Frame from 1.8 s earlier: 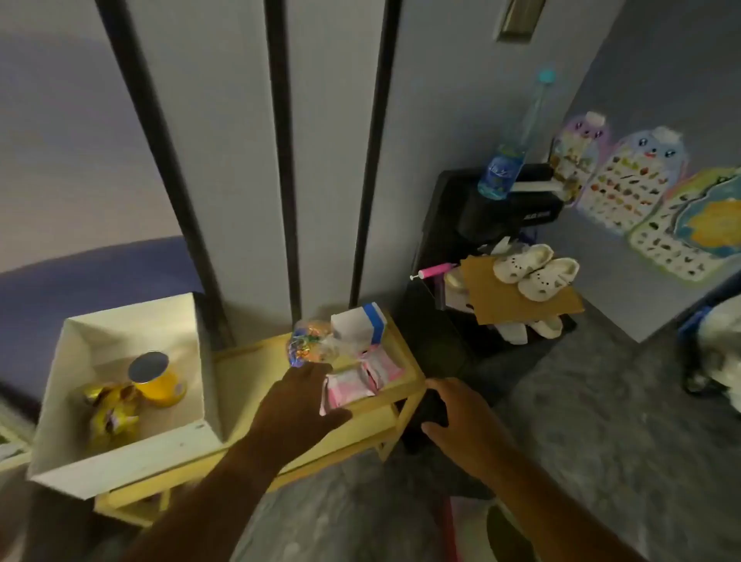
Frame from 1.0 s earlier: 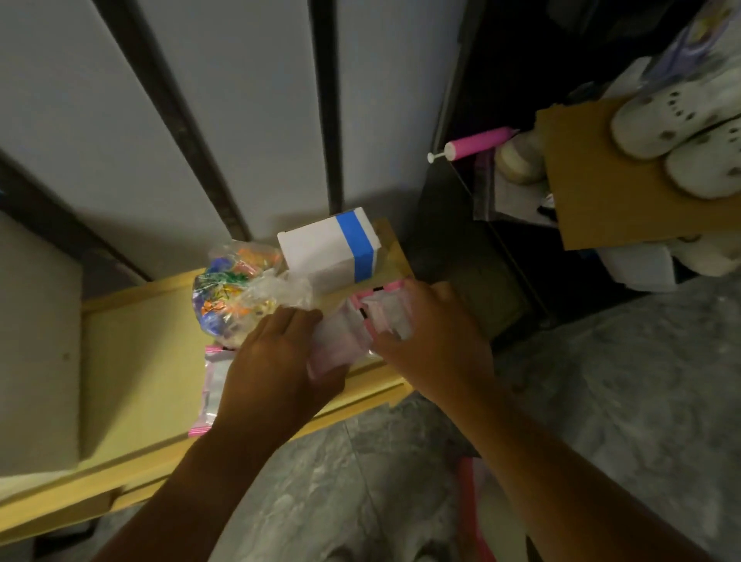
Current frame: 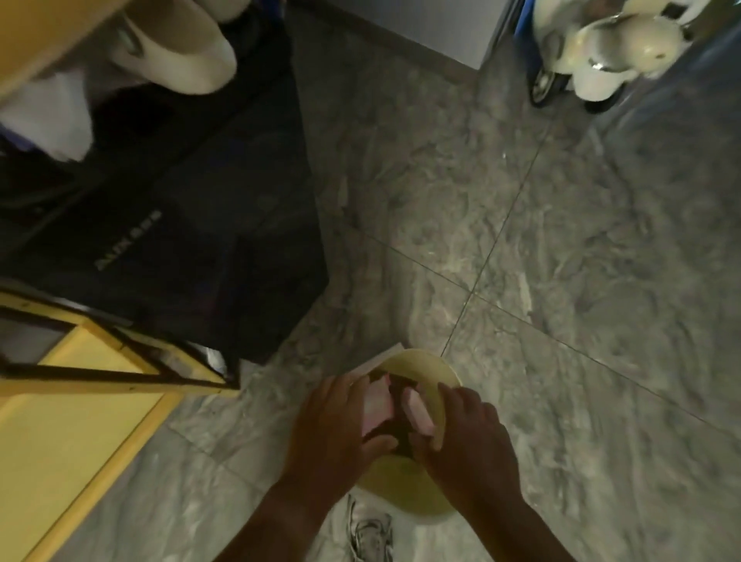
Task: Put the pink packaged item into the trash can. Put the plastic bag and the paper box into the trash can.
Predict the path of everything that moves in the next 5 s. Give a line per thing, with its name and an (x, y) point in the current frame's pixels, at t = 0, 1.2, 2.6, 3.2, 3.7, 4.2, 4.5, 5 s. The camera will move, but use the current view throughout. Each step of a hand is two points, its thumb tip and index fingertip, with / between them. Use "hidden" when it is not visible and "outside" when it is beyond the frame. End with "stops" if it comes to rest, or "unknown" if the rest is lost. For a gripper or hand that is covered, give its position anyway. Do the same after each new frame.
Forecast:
pink packet: outside outside outside outside outside outside outside (45, 501)
clear plastic bag with colorful contents: hidden outside (330, 419) hidden hidden hidden hidden hidden
white paper box with blue stripe: hidden outside (438, 387) (393, 417) hidden hidden hidden (409, 436)
left hand: (404, 443)/(373, 388) outside (321, 455)/(296, 383) (385, 417)/(365, 365) outside outside outside outside/(13, 440)
right hand: (410, 434)/(438, 390) outside (431, 476)/(471, 369) (408, 439)/(425, 374) outside outside outside (79, 538)/(174, 368)

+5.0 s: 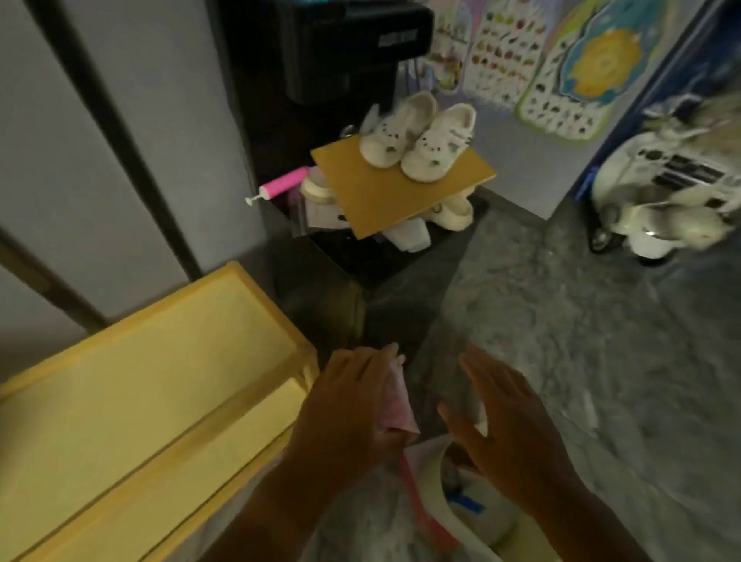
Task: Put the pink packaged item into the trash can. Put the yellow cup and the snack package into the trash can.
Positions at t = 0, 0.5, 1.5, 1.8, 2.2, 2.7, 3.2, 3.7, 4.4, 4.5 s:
pink packet: (396, 397) (529, 475) hidden hidden hidden hidden hidden hidden hidden hidden
yellow cup: outside outside outside outside outside outside outside (402, 457) (591, 499) (564, 485)
yellow snack package: outside outside outside outside outside outside outside (156, 352) (546, 455) (527, 459)
left hand: (417, 411)/(392, 364) (556, 507)/(533, 440) unknown
right hand: (442, 403)/(460, 348) (587, 474)/(592, 436) unknown

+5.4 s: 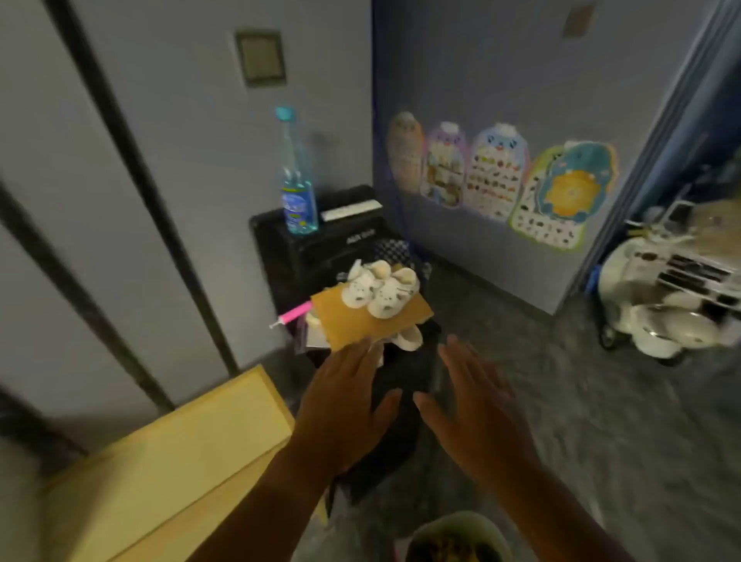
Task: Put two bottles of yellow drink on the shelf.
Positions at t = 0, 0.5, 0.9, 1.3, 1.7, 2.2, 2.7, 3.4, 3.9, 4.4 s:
yellow drink bottle with red label: hidden hidden hidden hidden hidden hidden hidden hidden outside (162, 423)

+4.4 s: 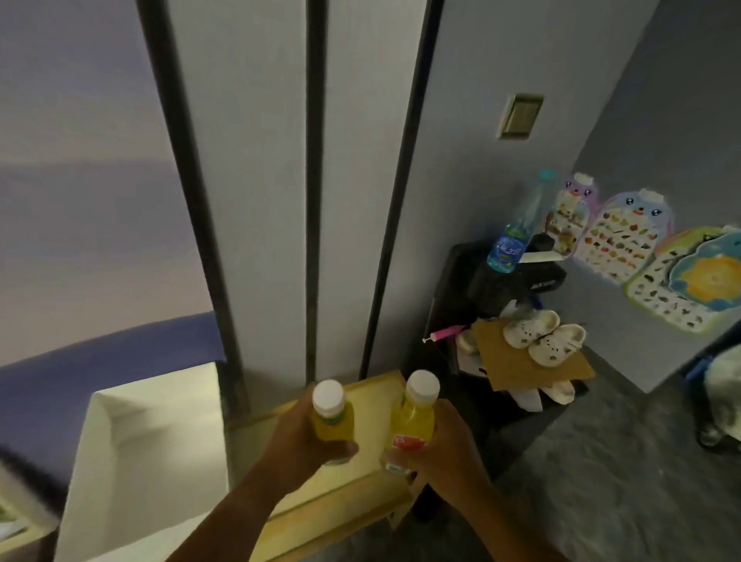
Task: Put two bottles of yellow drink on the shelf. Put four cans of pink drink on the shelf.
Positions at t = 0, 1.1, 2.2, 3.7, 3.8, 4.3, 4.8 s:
yellow drink bottle with white and green label: (332, 422) (376, 373) hidden hidden hidden hidden (373, 375)
yellow drink bottle with red label: (412, 421) (399, 374) hidden hidden hidden hidden (399, 371)
left hand: (354, 452)/(338, 409) (392, 385)/(370, 352) unknown
right hand: (386, 450)/(408, 417) (390, 394)/(392, 367) unknown

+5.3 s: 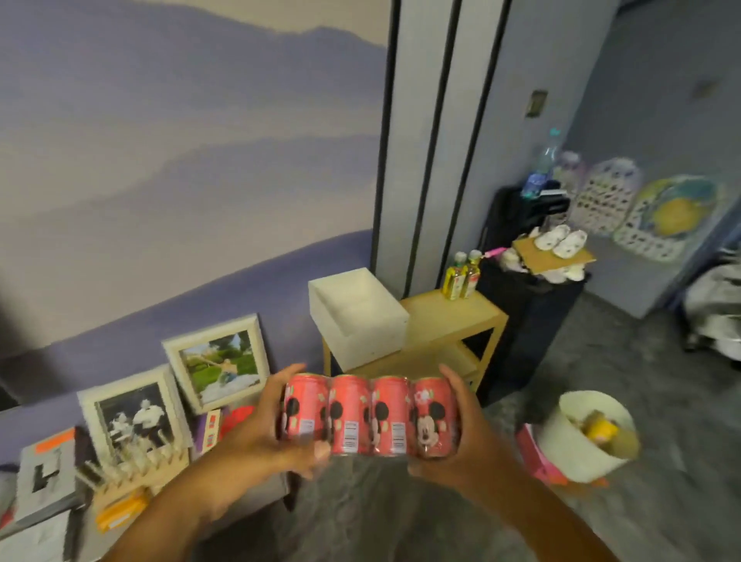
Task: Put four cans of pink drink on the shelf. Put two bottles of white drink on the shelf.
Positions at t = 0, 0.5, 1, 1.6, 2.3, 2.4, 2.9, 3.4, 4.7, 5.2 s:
four-pack of pink cans: (370, 415) (468, 310) (479, 277) (465, 296) stops
left hand: (333, 456)/(313, 372) (447, 313)/(435, 280) (467, 292)/(461, 270) (457, 309)/(449, 292) (461, 270)/(446, 260) (467, 245)/(448, 240) (462, 228)/(427, 221) outside outside outside
right hand: (405, 474)/(435, 372) (489, 337)/(505, 294) (489, 287)/(496, 269) (480, 298)/(479, 288) (478, 269)/(479, 254) (477, 249)/(477, 234) (469, 226)/(453, 210) (482, 480)/(393, 413) outside outside

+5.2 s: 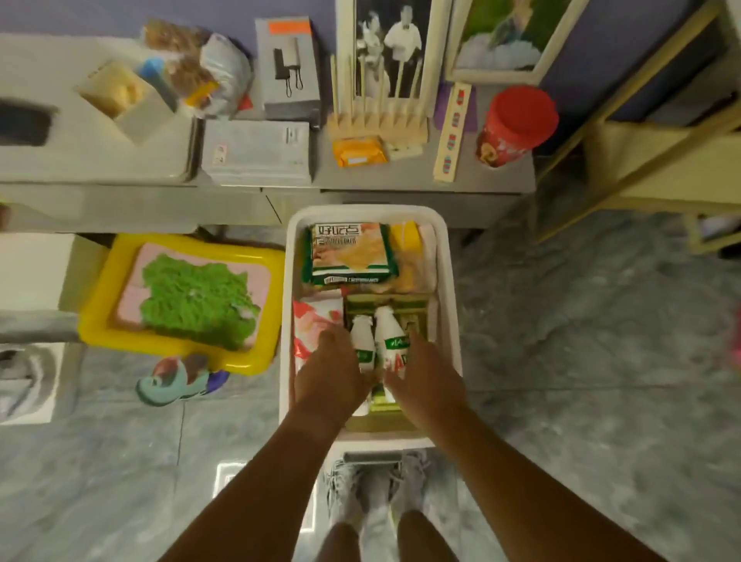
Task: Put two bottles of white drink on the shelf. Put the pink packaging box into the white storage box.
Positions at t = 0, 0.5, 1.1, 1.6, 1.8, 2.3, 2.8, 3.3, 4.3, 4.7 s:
small white drink bottle: (361, 357) (460, 272) hidden hidden outside outside outside outside hidden hidden
small white drink bottle: (393, 349) (503, 295) hidden hidden outside outside outside outside hidden hidden
left hand: (384, 370)/(348, 336) (473, 323)/(454, 260) unknown
right hand: (376, 370)/(398, 346) (466, 331)/(493, 301) unknown

